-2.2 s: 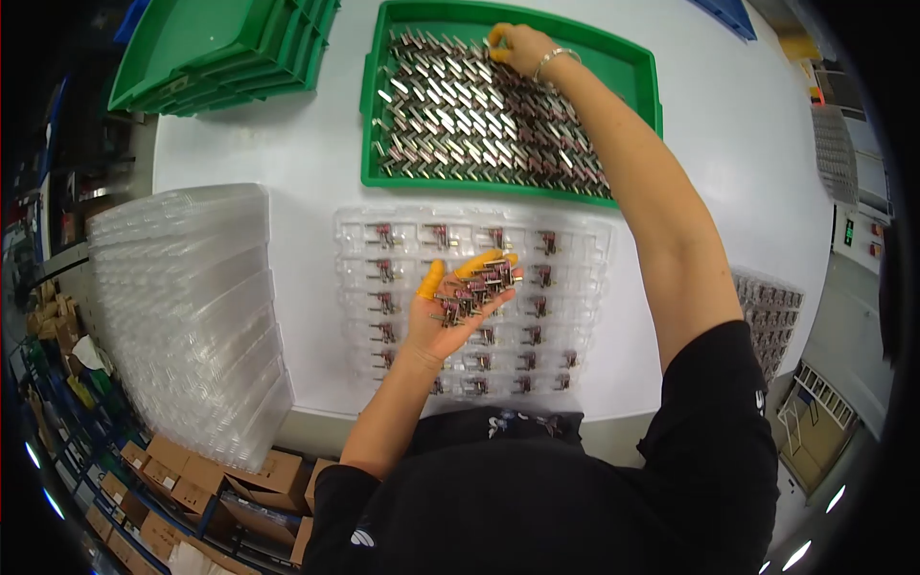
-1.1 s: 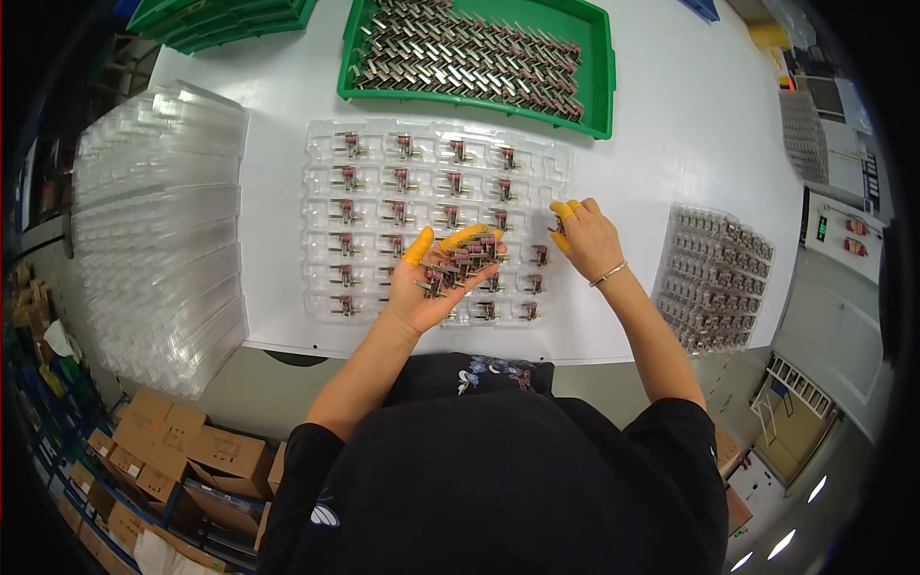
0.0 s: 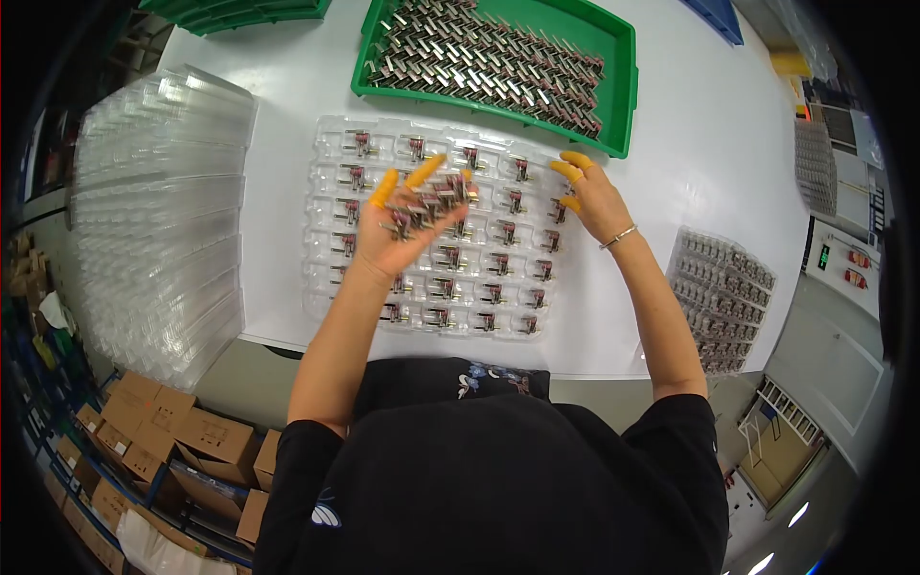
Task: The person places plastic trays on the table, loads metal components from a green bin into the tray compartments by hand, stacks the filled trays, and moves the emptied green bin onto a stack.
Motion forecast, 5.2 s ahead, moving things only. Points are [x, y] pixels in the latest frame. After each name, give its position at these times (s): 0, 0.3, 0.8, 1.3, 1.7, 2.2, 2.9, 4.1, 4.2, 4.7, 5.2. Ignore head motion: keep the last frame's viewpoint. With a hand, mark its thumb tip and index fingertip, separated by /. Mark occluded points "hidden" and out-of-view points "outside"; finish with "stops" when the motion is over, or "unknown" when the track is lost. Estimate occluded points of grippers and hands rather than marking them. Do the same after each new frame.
clear plastic compartment tray: [438, 234] [438, 234] [444, 240] [482, 265] [526, 297] [467, 268] [465, 241] stops
handful of metal components: [428, 206] [388, 142] [385, 140] [370, 203] [360, 285] [371, 286] [369, 277] [365, 299] [372, 299] [374, 322] hidden
left hand: [393, 172]/[443, 161] [356, 112]/[403, 106] [365, 100]/[411, 114] [339, 171]/[391, 177] [331, 254]/[383, 256] [336, 259]/[383, 256] [348, 249]/[385, 238] [361, 258]/[395, 259] [362, 261]/[390, 263] [363, 275]/[394, 287] [392, 335]/[422, 337]
right hand: [569, 200]/[561, 167] [583, 268]/[589, 263] [461, 338]/[472, 331] [544, 348]/[561, 345] [621, 283]/[622, 262] [469, 175]/[455, 160] [404, 171]/[404, 164] [393, 221]/[396, 213] [381, 247]/[386, 237] [376, 288]/[377, 282] [387, 282]/[387, 269]

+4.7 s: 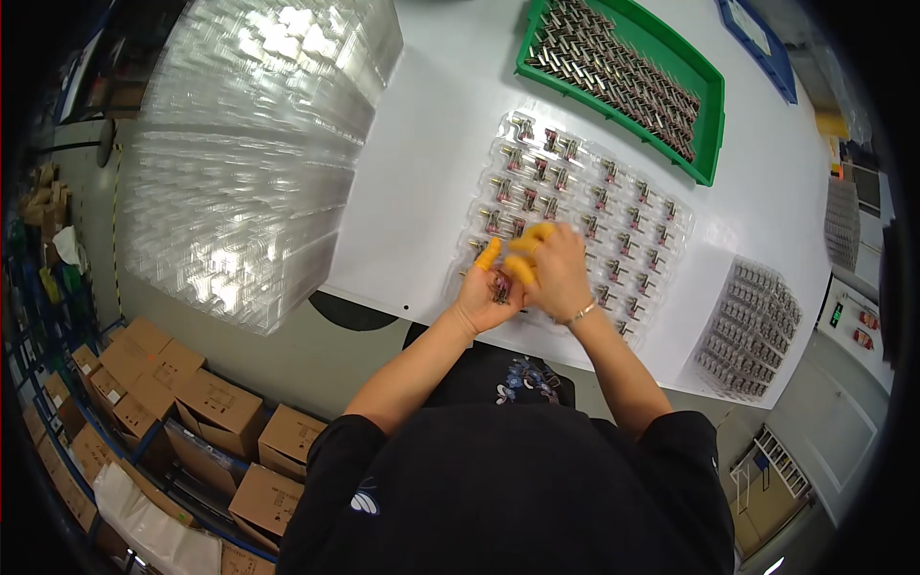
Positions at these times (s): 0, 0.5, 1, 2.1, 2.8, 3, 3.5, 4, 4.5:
handful of metal components: hidden hidden hidden [600, 25] [551, 170] [532, 218] [453, 244] [434, 284] [456, 293]
left hand: [494, 241]/[532, 256] [523, 303]/[539, 313] [526, 282]/[530, 236] [567, 105]/[565, 91] unknown
right hand: [521, 252]/[522, 247] [522, 251]/[525, 239] [631, 30]/[628, 25] [607, 15]/[608, 21] [677, 93]/[675, 84] [677, 85]/[675, 82] [580, 228]/[579, 224] [532, 290]/[532, 269] [551, 295]/[556, 267]

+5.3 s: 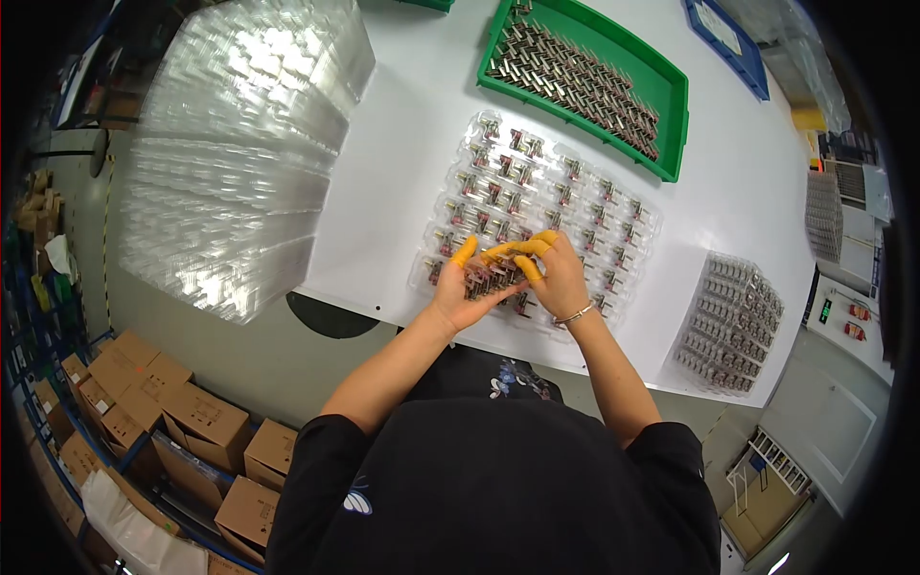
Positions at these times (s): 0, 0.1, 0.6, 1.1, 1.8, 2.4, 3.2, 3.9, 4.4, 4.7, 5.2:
handful of metal components: [492, 275] [500, 268] [516, 244] [528, 228] [565, 234] [597, 214] hidden hidden hidden hidden hidden
handful of metal components: hidden hidden hidden hidden hidden hidden [620, 79] [617, 67] [544, 124] [534, 159] [518, 187]
left hand: [470, 238]/[511, 243] [481, 230]/[522, 238] [504, 205]/[543, 215] [516, 188]/[547, 200] [564, 193]/[597, 215] [584, 193]/[579, 176] [587, 229]/[590, 200] [599, 207]/[601, 173] [528, 93]/[558, 94] [504, 127]/[547, 132] [484, 152]/[529, 157]
right hand: [529, 253]/[526, 237] [536, 239]/[535, 230] [548, 213]/[548, 207] [555, 191]/[555, 188] [606, 177]/[604, 174] [596, 225]/[597, 204] [628, 66]/[624, 61] [609, 59]/[606, 57] [566, 101]/[562, 97] [565, 39]/[568, 35] [555, 42]/[557, 39]

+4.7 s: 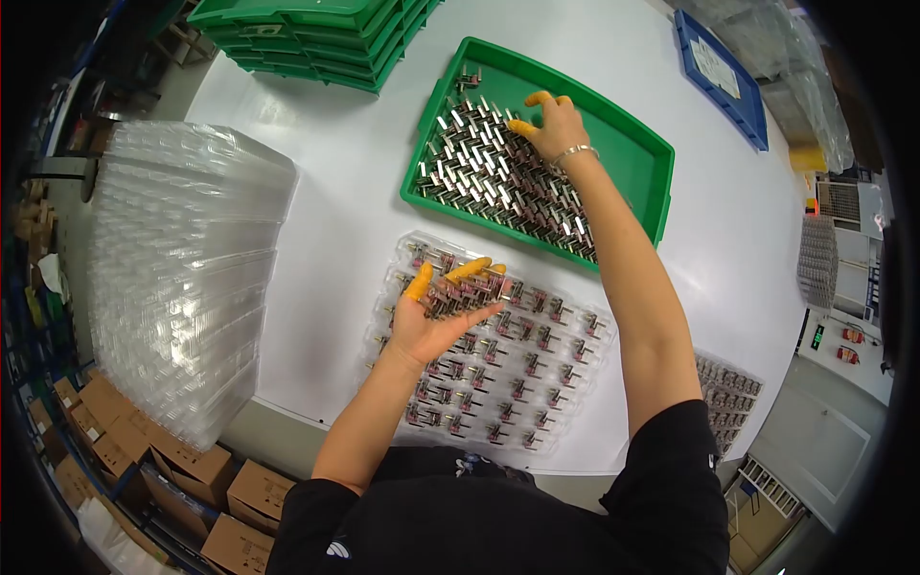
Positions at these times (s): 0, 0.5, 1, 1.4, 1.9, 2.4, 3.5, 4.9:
handful of metal components: [464, 293] [444, 328] [422, 357] [424, 389] [427, 405] hidden [463, 439] [494, 425]
left hand: [427, 263]/[480, 261] [401, 299]/[457, 295] [378, 335]/[434, 323] [382, 367]/[438, 361] [381, 383]/[439, 380] unknown
right hand: [518, 122]/[524, 113] [509, 122]/[513, 116] [546, 295]/[546, 292] [526, 365]/[527, 345] [505, 406]/[510, 381] [509, 393]/[504, 371] [488, 451]/[496, 437] [551, 398]/[553, 393]

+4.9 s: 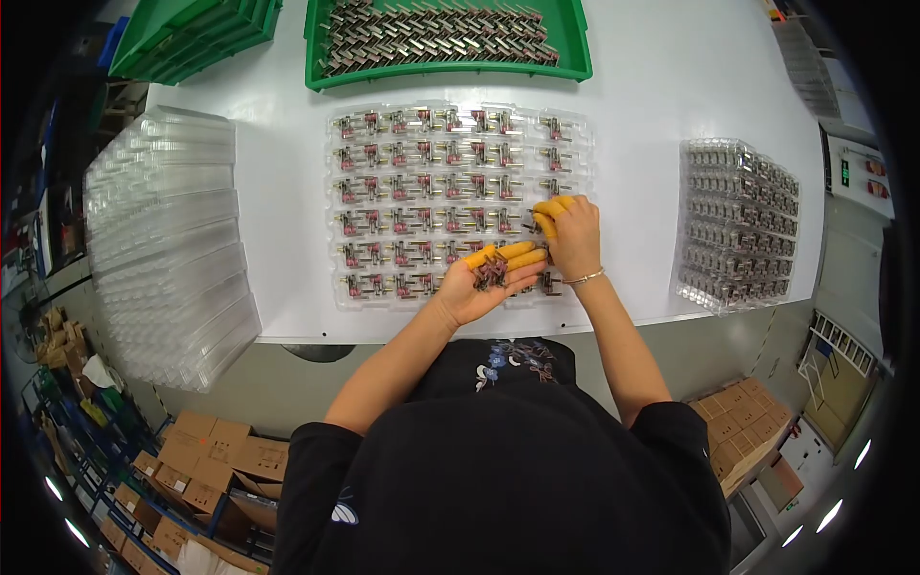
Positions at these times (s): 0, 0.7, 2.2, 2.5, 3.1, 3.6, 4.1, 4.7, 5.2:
handful of metal components: [490, 270] [504, 246] hidden hidden hidden hidden hidden hidden hidden
handful of metal components: hidden hidden outside outside [349, 6] [392, 16] [465, 165] [466, 176] [494, 198]
left hand: [495, 246]/[529, 246] [493, 202]/[530, 205] [520, 240]/[516, 202] [519, 237]/[513, 204] [516, 238]/[514, 198] [367, 105]/[397, 89] [425, 138]/[481, 133] [424, 148]/[485, 144] [454, 166]/[510, 168]
right hand: [540, 217]/[539, 210] [514, 227]/[513, 222] outside outside [348, 5]/[344, 3] [387, 24]/[373, 17] [506, 20]/[504, 20] outside [547, 116]/[542, 105]

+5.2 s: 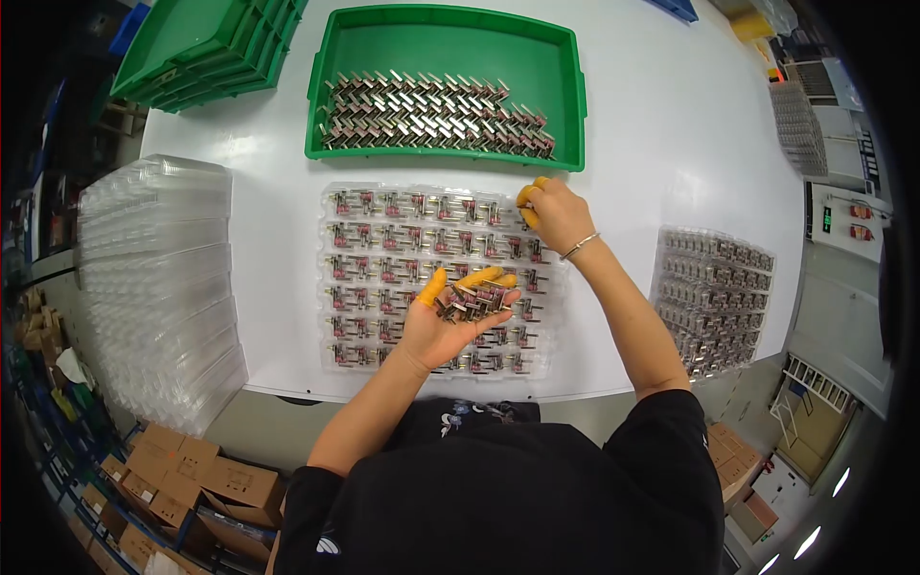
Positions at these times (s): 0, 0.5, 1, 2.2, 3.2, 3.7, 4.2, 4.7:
handful of metal components: [476, 300] [482, 304] [488, 307] [492, 326] [566, 364] hidden hidden hidden
right hand: [534, 210]/[531, 200] [567, 232]/[560, 202] [561, 259]/[559, 239] [554, 315]/[554, 305] [568, 365]/[574, 353] [550, 365]/[567, 347] [554, 339]/[580, 325] [560, 322]/[564, 319]

